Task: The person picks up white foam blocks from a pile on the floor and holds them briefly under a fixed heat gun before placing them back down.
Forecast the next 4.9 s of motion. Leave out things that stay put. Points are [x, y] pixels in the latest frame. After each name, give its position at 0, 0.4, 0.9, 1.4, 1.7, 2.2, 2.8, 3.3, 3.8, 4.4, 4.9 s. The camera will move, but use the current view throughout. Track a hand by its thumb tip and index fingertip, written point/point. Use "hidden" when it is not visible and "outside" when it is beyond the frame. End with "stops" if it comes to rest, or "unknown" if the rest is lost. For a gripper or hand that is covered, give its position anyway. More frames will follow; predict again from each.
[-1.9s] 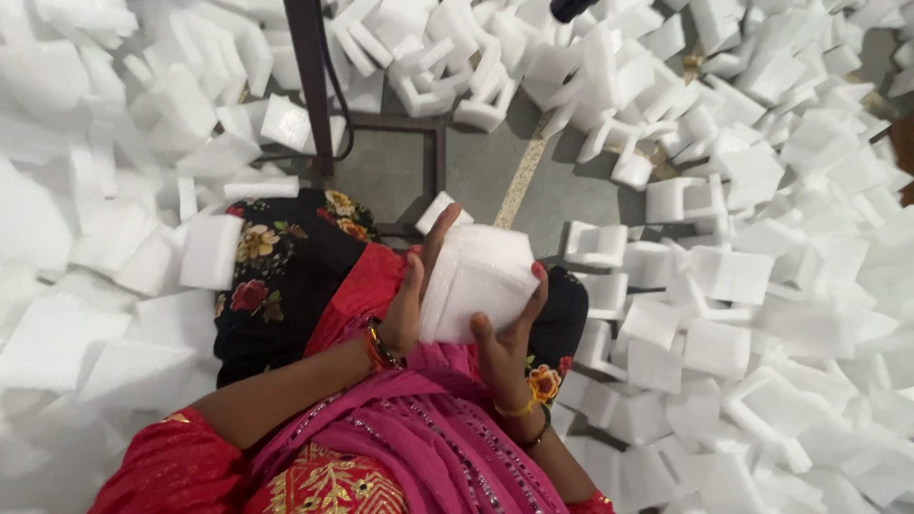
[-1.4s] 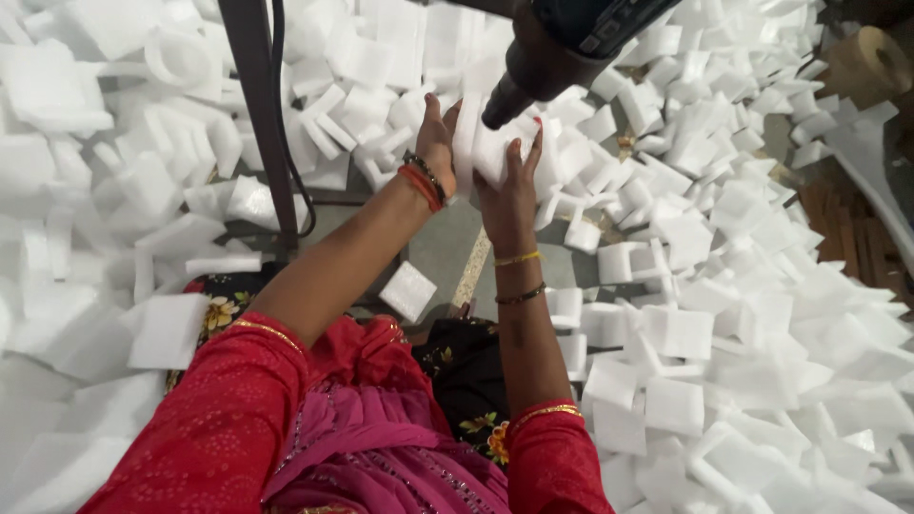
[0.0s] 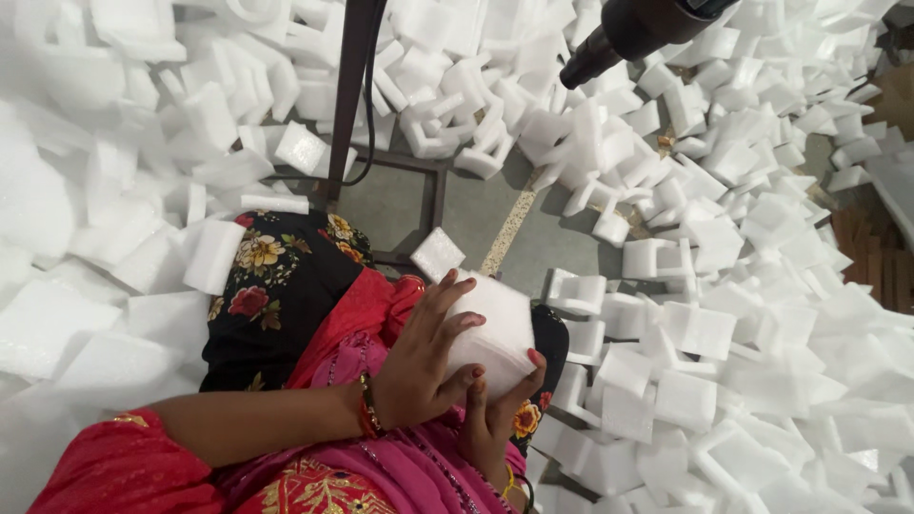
white foam corner block: [488, 336] [439, 321] [447, 338] [448, 336] [453, 338] [453, 333] [457, 317] [511, 167] [470, 321] [425, 343] hidden
left hand: [480, 366]/[479, 317] [436, 348]/[420, 267] [427, 371]/[435, 269] [430, 351]/[425, 305] [429, 357]/[417, 326] [438, 361]/[433, 285] [422, 311]/[439, 269] [497, 136]/[492, 139] [464, 299]/[464, 270] [419, 330]/[414, 306] [299, 253]/[304, 247]
right hand: [481, 376]/[530, 350] [443, 362]/[480, 311] [460, 351]/[490, 308] [455, 392]/[456, 391] [462, 400]/[457, 400] [453, 403]/[462, 392] [473, 311]/[493, 299] [572, 164]/[533, 156] [509, 301]/[513, 266] [448, 343]/[448, 326] [727, 352]/[726, 314]

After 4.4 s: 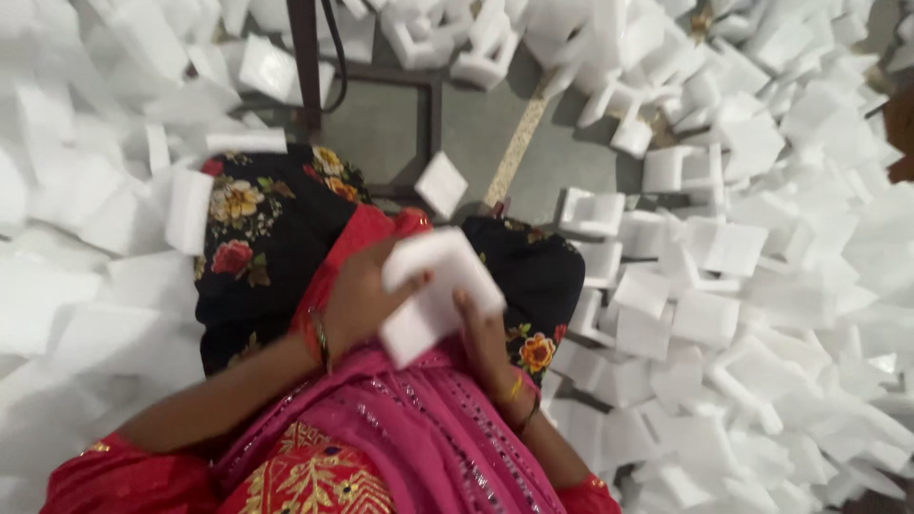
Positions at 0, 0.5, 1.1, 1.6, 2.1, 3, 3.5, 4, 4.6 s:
small flat white foam square: [441, 184] [441, 184] [443, 176] [435, 175] [438, 167] [432, 231] [403, 223] [462, 222] [446, 243]
white L-shaped foam block: hidden hidden hidden [117, 61] [167, 9] [460, 263] [456, 241] [499, 219] [498, 250]
flat white foam slab: [188, 211] [188, 211] [209, 172] [208, 198] stops
left hand: [431, 282]/[424, 254] [294, 199]/[299, 192] [239, 175]/[188, 141] [191, 93]/[174, 81] [185, 19]/outside [430, 302]/[430, 197] [423, 277]/[413, 220] [433, 250]/[420, 182] [425, 215]/[425, 189]
right hand: [464, 292]/[463, 272] [774, 290]/[778, 248] [431, 210]/[436, 175] [433, 201]/[446, 173] [426, 205]/[422, 172] [479, 259]/[484, 240] [468, 259]/[493, 218] [486, 249]/[542, 214] [459, 297]/[556, 227]

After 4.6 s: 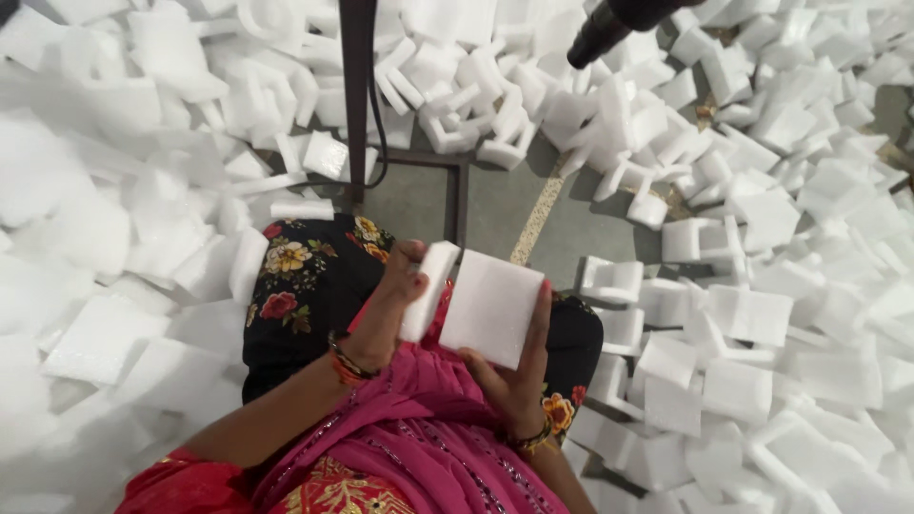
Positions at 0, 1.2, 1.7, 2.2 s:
small flat white foam square: [428, 291] [410, 280] [450, 272] [468, 265]
white L-shaped foam block: [491, 308] [451, 298] [494, 292] [511, 276]
left hand: [428, 278]/[430, 255] [416, 268]/[415, 237] [448, 258]/[464, 225] [450, 238]/[485, 208]
right hand: [458, 355]/[548, 288] [435, 330]/[508, 271] [457, 336]/[551, 287] [483, 320]/[562, 265]

